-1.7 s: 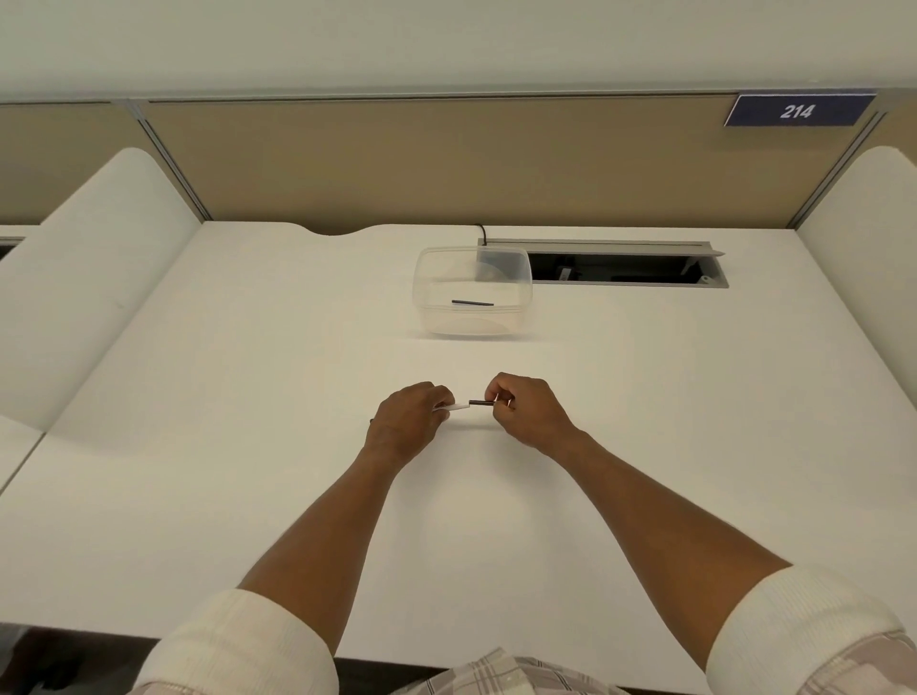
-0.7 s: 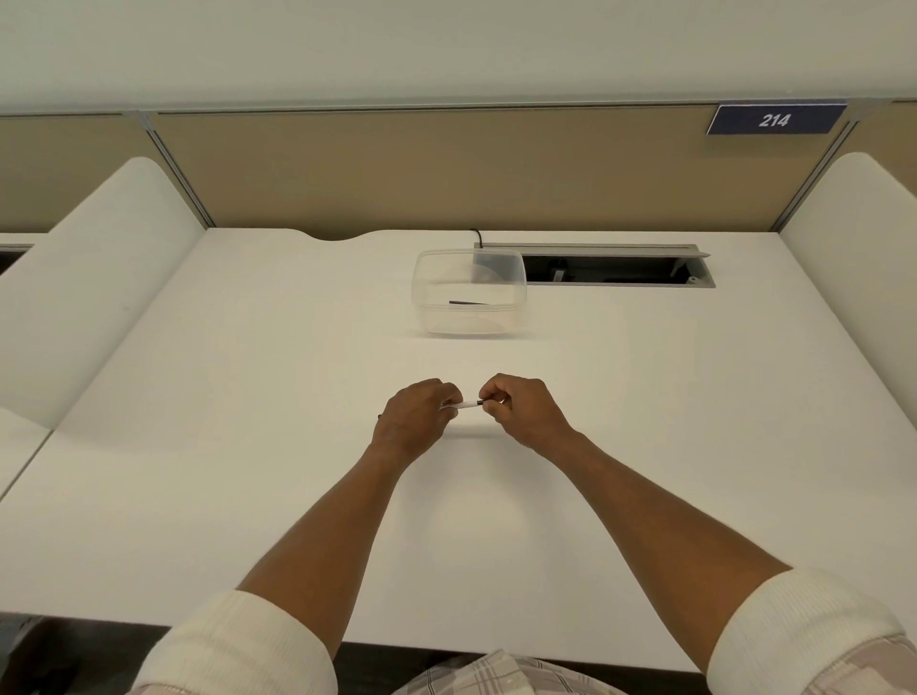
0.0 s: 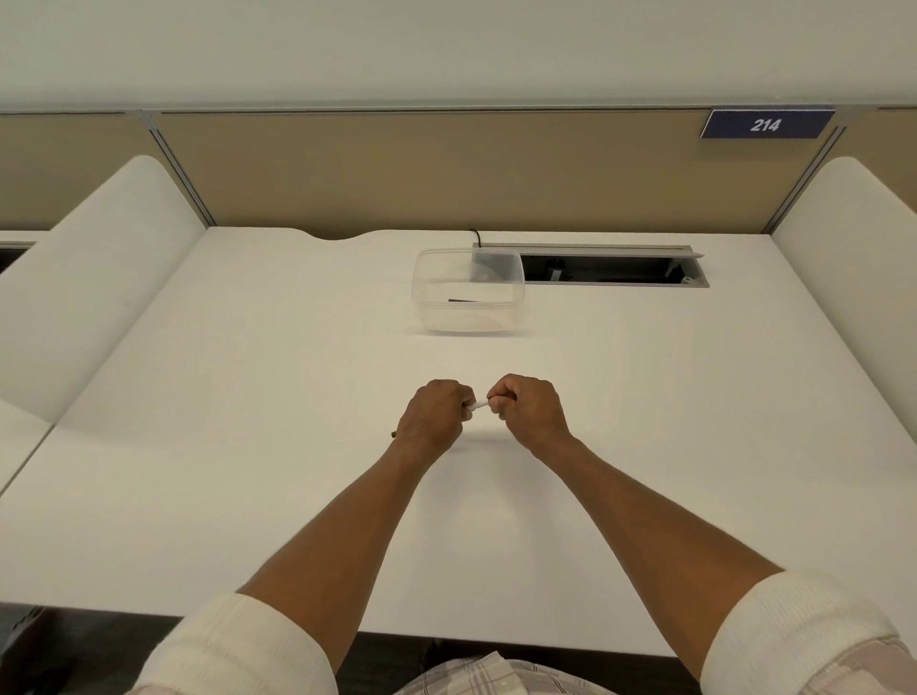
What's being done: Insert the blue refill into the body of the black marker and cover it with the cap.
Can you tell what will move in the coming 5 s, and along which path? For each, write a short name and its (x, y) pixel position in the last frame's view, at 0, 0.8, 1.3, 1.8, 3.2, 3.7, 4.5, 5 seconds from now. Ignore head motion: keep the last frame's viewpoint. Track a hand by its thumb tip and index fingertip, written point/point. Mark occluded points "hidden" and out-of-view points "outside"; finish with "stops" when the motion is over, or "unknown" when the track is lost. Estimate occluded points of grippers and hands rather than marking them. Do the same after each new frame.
white marker with black cap: (458, 411) (462, 408) (463, 406) (465, 400) (459, 393) stops
left hand: (454, 408)/(463, 414) (467, 406)/(475, 410) (467, 407)/(468, 406) (463, 397)/(466, 403) (461, 388)/(469, 390) (461, 390)/(470, 392) (459, 393)/(459, 396) (463, 393)/(462, 393)
right hand: (498, 405)/(492, 407) (497, 395)/(515, 410) (497, 391)/(510, 414) (495, 390)/(503, 413) (496, 394)/(503, 410) (494, 387)/(511, 403) (493, 391)/(498, 396) (500, 388)/(500, 399)

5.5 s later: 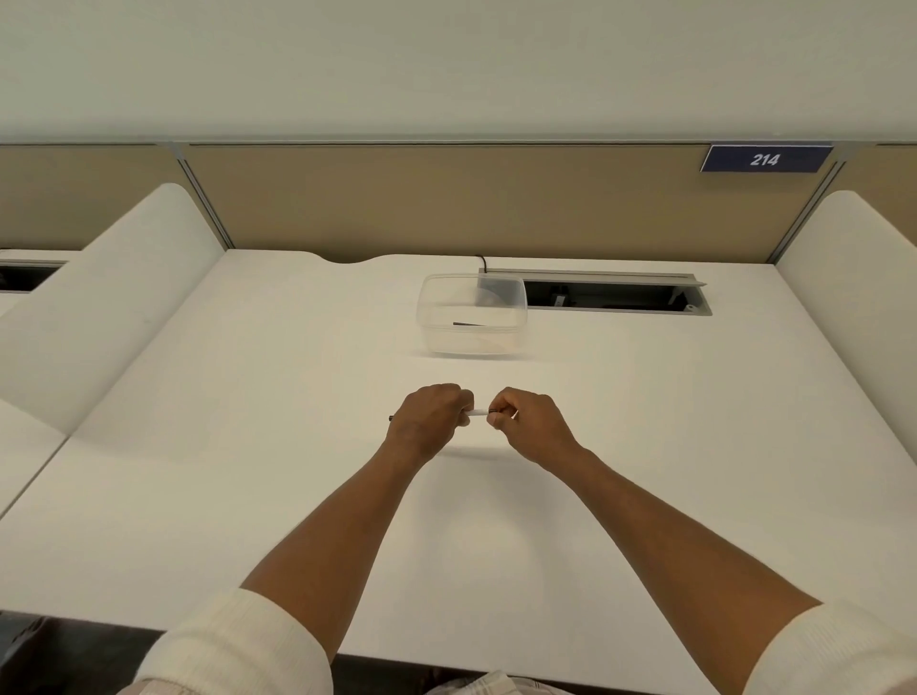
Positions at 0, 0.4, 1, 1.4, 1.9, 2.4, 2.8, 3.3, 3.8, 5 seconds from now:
white marker with black cap: (458, 414) (464, 423) (460, 411) (465, 416) (463, 406) (469, 394) (484, 389) (495, 401) (495, 414) (499, 417)
left hand: (456, 413)/(458, 416) (454, 419)/(465, 420) (456, 408)/(462, 412) (454, 416)/(466, 418) (467, 406)/(469, 409) (478, 406)/(475, 381) (470, 385)/(455, 349) (484, 393)/(478, 363) (488, 402)/(485, 375) (486, 402)/(485, 377)
right hand: (493, 417)/(494, 422) (499, 423)/(506, 428) (495, 416)/(503, 425) (503, 414)/(513, 427) (502, 413)/(507, 429) (506, 413)/(496, 425) (516, 419)/(507, 427) (507, 437)/(512, 436) (505, 446)/(510, 442) (493, 449)/(508, 433)

